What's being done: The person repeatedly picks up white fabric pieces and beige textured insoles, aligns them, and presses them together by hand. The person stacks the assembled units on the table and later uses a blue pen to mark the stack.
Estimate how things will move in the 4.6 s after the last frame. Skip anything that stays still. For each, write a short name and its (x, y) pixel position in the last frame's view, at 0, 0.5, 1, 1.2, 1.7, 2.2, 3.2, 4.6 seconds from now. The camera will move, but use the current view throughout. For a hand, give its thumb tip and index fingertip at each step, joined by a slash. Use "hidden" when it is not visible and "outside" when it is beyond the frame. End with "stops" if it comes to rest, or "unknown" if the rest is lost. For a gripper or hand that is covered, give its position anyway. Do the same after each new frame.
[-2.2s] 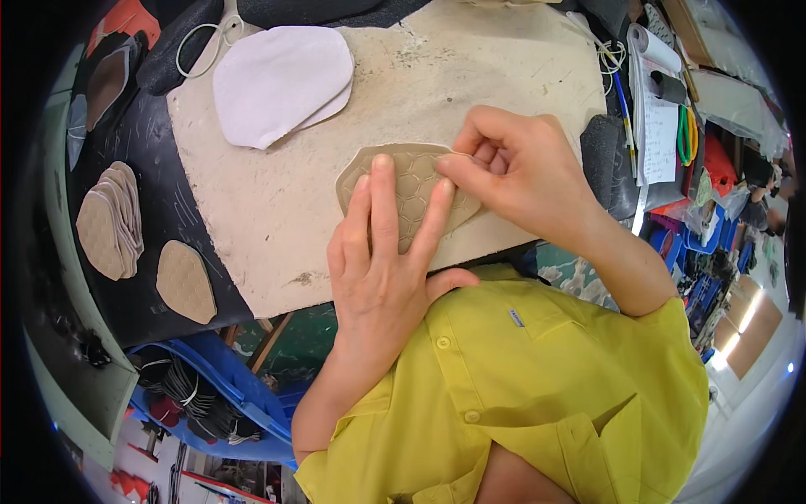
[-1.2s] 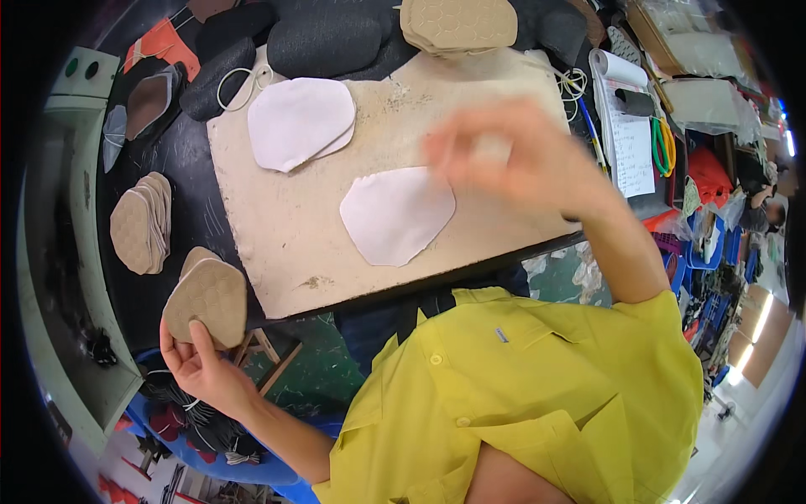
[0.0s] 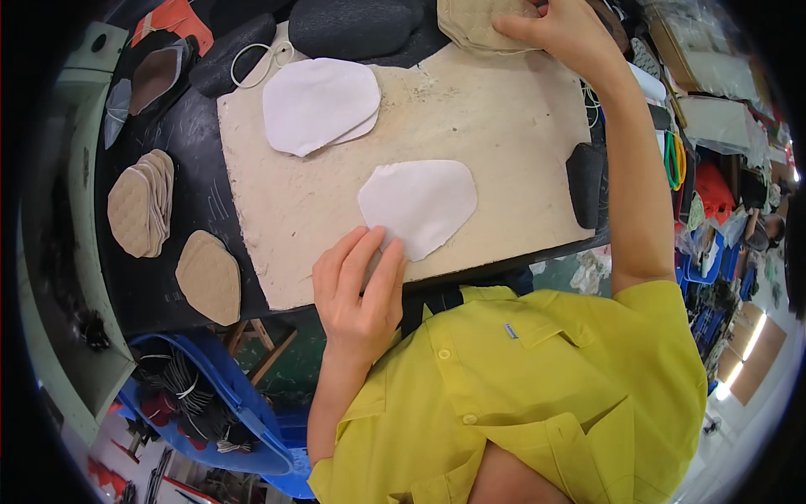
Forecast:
beige textured insole: (485, 19) (491, 23) (462, 160) (426, 207) (421, 209) (417, 205) (433, 269) (213, 284)
beige textured insole: hidden hidden (495, 40) (495, 40) (495, 40) (495, 40) (495, 40) (531, 82)
white fabric piece: (417, 208) (417, 208) (417, 208) (417, 208) (417, 208) (417, 208) (433, 260) hidden
left hand: (396, 260)/(395, 245) (392, 257)/(392, 243) (366, 269)/(366, 259) (378, 274)/(377, 264) (384, 288)/(396, 253) (434, 254)/(412, 215) (387, 274)/(396, 248) (367, 276)/(363, 259)
right hand: (507, 22)/(521, 1) (513, 18)/(529, 0) (496, 139)/(491, 116) (447, 194)/(451, 184) (437, 194)/(445, 186) (432, 189)/(440, 175) (468, 257)/(469, 213) (551, 66)/(541, 45)

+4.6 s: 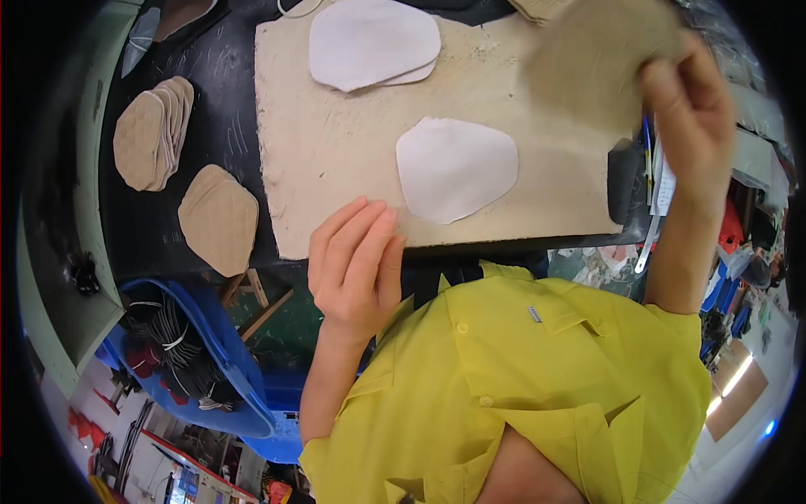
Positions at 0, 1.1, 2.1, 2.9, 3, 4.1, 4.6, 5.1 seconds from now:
beige textured insole: (602, 63) (461, 168) (402, 253) (215, 221) stops
beige textured insole: hidden (560, 2) (560, 2) (560, 2) outside (487, 168) (463, 179) (461, 173)
white fabric piece: (456, 169) (456, 169) (408, 245) hidden hidden hidden hidden hidden
white fabric piece: (373, 42) (373, 42) (373, 42) (444, 171) (446, 168) (432, 133) stops
left hand: (393, 233)/(394, 213) (478, 227)/(440, 167) (336, 266)/(318, 248) (441, 217)/(437, 176) (448, 220)/(449, 183) (391, 241)/(390, 228) (426, 254)/(418, 223) (493, 246)/(446, 169)
right hand: (626, 53)/(616, 32) (466, 152)/(471, 138) (461, 220)/(457, 203) (523, 111)/(530, 83) (560, 1)/outside (517, 138)/(513, 130) (481, 155)/(482, 151) (479, 167)/(484, 156)

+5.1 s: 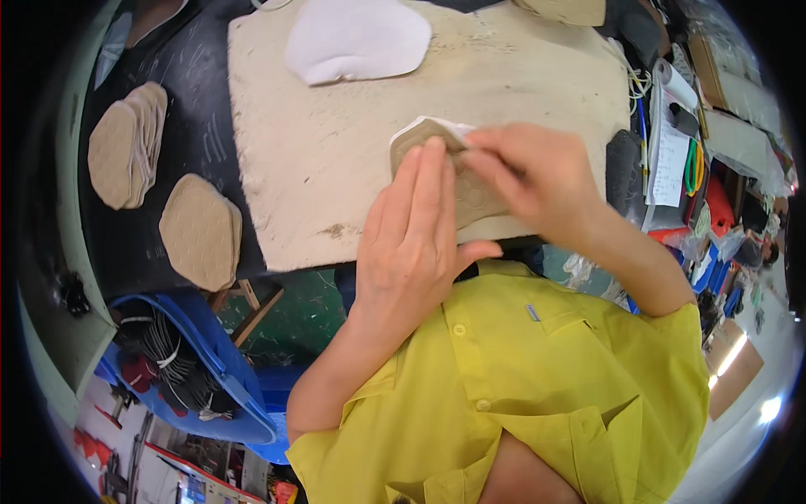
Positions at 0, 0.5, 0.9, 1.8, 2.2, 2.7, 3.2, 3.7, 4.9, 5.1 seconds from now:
beige textured insole: (453, 171) (442, 182) (430, 221) (198, 230) stops
beige textured insole: (562, 8) (562, 8) (562, 8) outside outside (489, 158) (457, 169) (456, 164) (473, 309) (249, 252)
white fabric piece: (435, 122) (441, 136) (436, 216) hidden hidden hidden hidden hidden hidden hidden
white fabric piece: hidden hidden (452, 167) (452, 167) (452, 167) (452, 167) (452, 167) (452, 167) (480, 305) (213, 213)
left hand: (489, 246)/(438, 168) (484, 266)/(487, 185) (410, 224)/(388, 165) (198, 237)/(167, 232) (439, 225)/(439, 204) (393, 243)/(395, 235) (397, 252)/(413, 219) (445, 221)/(431, 179) (421, 287)/(410, 263) (218, 274)/(176, 239)
right hand: (473, 166)/(478, 153) (495, 162)/(507, 156) (517, 214)/(530, 220) outside outside (511, 133)/(507, 127) (475, 150)/(477, 143) (466, 155)/(472, 134) (488, 294)/(490, 279) (575, 56)/(583, 36)

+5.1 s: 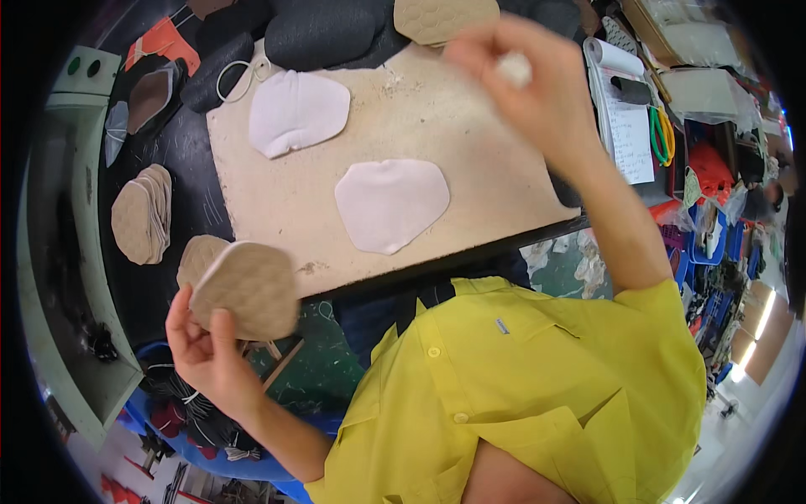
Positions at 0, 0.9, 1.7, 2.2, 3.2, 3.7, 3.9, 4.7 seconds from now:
beige textured insole: (247, 291) (217, 281) (217, 281) (217, 281) (217, 281) hidden hidden hidden
beige textured insole: (445, 16) (464, 88) (403, 199) (397, 202) (413, 311) (212, 282) stops
beige textured insole: hidden hidden (447, 38) (447, 38) (447, 38) (443, 15) (445, 18) (409, 199)
white fabric piece: (392, 204) (392, 204) (392, 204) (409, 163) (418, 310) hidden hidden hidden
white fabric piece: hidden hidden hidden hidden (408, 260) (382, 173) stops
left hand: (224, 309)/(190, 283) (356, 275)/(351, 266) (367, 280)/(372, 246) (394, 236)/(377, 196) (367, 297)/(356, 279) (198, 297)/(169, 292) (319, 247)/(301, 220) (361, 274)/(351, 258)
right hand: (454, 76)/(456, 54) (474, 76)/(474, 72) (408, 190)/(419, 178) (428, 183)/(433, 177) (416, 230)/(427, 234) (463, 12)/outside (463, 18)/outside (407, 188)/(410, 184)

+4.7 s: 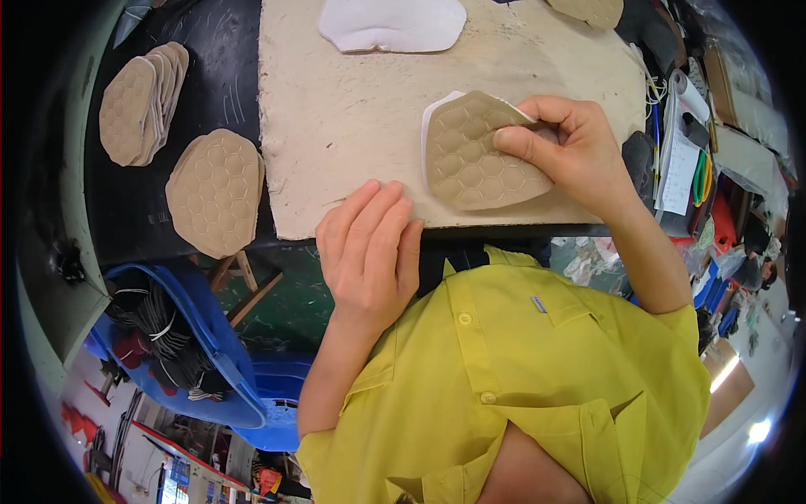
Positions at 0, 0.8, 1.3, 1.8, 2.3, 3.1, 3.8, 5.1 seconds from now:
beige textured insole: (486, 151) (476, 154) (473, 191) (208, 200) (213, 195) stops
beige textured insole: (586, 10) (586, 10) (586, 10) (586, 10) outside (496, 156) (483, 163) (474, 162)
white fabric piece: (433, 111) (470, 118) (459, 178) (200, 161) hidden hidden hidden hidden
white fabric piece: (390, 20) (390, 20) (390, 20) (385, 6) (459, 109) (429, 156) (429, 156) (418, 126)
left hand: (407, 221)/(407, 199) (507, 229)/(460, 138) (471, 220)/(444, 152) (180, 231)/(154, 224) (493, 209)/(464, 136) (393, 227)/(397, 213) (457, 240)/(432, 198) (434, 193)/(443, 145)
right hand: (498, 139)/(495, 136) (518, 148)/(527, 140) (523, 183)/(542, 156) (420, 79)/(431, 49) (588, 7)/outside (513, 154)/(510, 152) (497, 163)/(501, 152) (518, 153)/(524, 159)

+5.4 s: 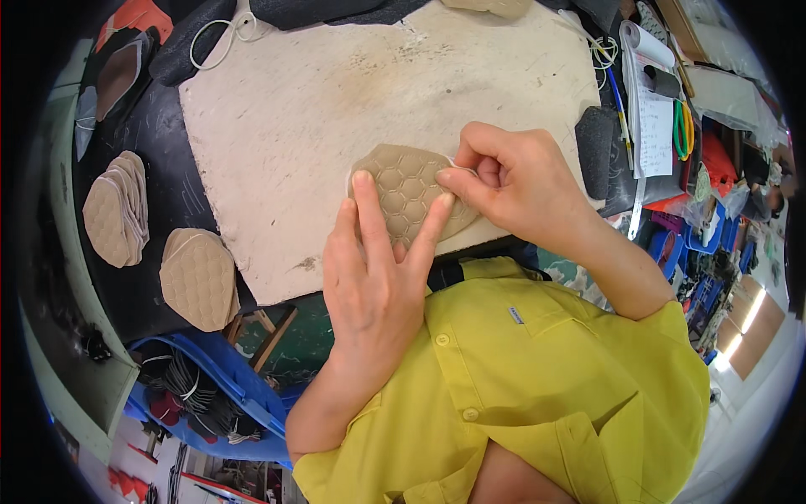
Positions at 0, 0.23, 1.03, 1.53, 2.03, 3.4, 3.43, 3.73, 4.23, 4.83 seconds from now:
beige textured insole: (411, 194) (409, 210) (424, 295) (196, 279) stops
beige textured insole: (487, 5) (487, 5) (487, 5) outside outside (535, 4) stops
beige textured insole: hidden hidden hidden hidden hidden (453, 219) (455, 207) (430, 204) (419, 201) (418, 202)
white fabric piece: (350, 180) (406, 162) (419, 290) hidden hidden hidden hidden hidden hidden hidden
left hand: (382, 243)/(427, 195) (376, 248)/(382, 199) (387, 303)/(376, 288) (166, 291)/(146, 292) (366, 265)/(356, 253) (389, 264)/(369, 239) (376, 268)/(352, 248) (376, 278)/(368, 275) (393, 273)/(384, 255) (385, 231)/(381, 202)
right hand: (450, 175)/(471, 171) (460, 200)/(472, 188) (424, 310)/(421, 292) outside (509, 6)/outside (452, 200)/(445, 186) (453, 188)/(449, 176) (417, 181)/(420, 174) (401, 181)/(408, 174) (418, 188)/(417, 162)

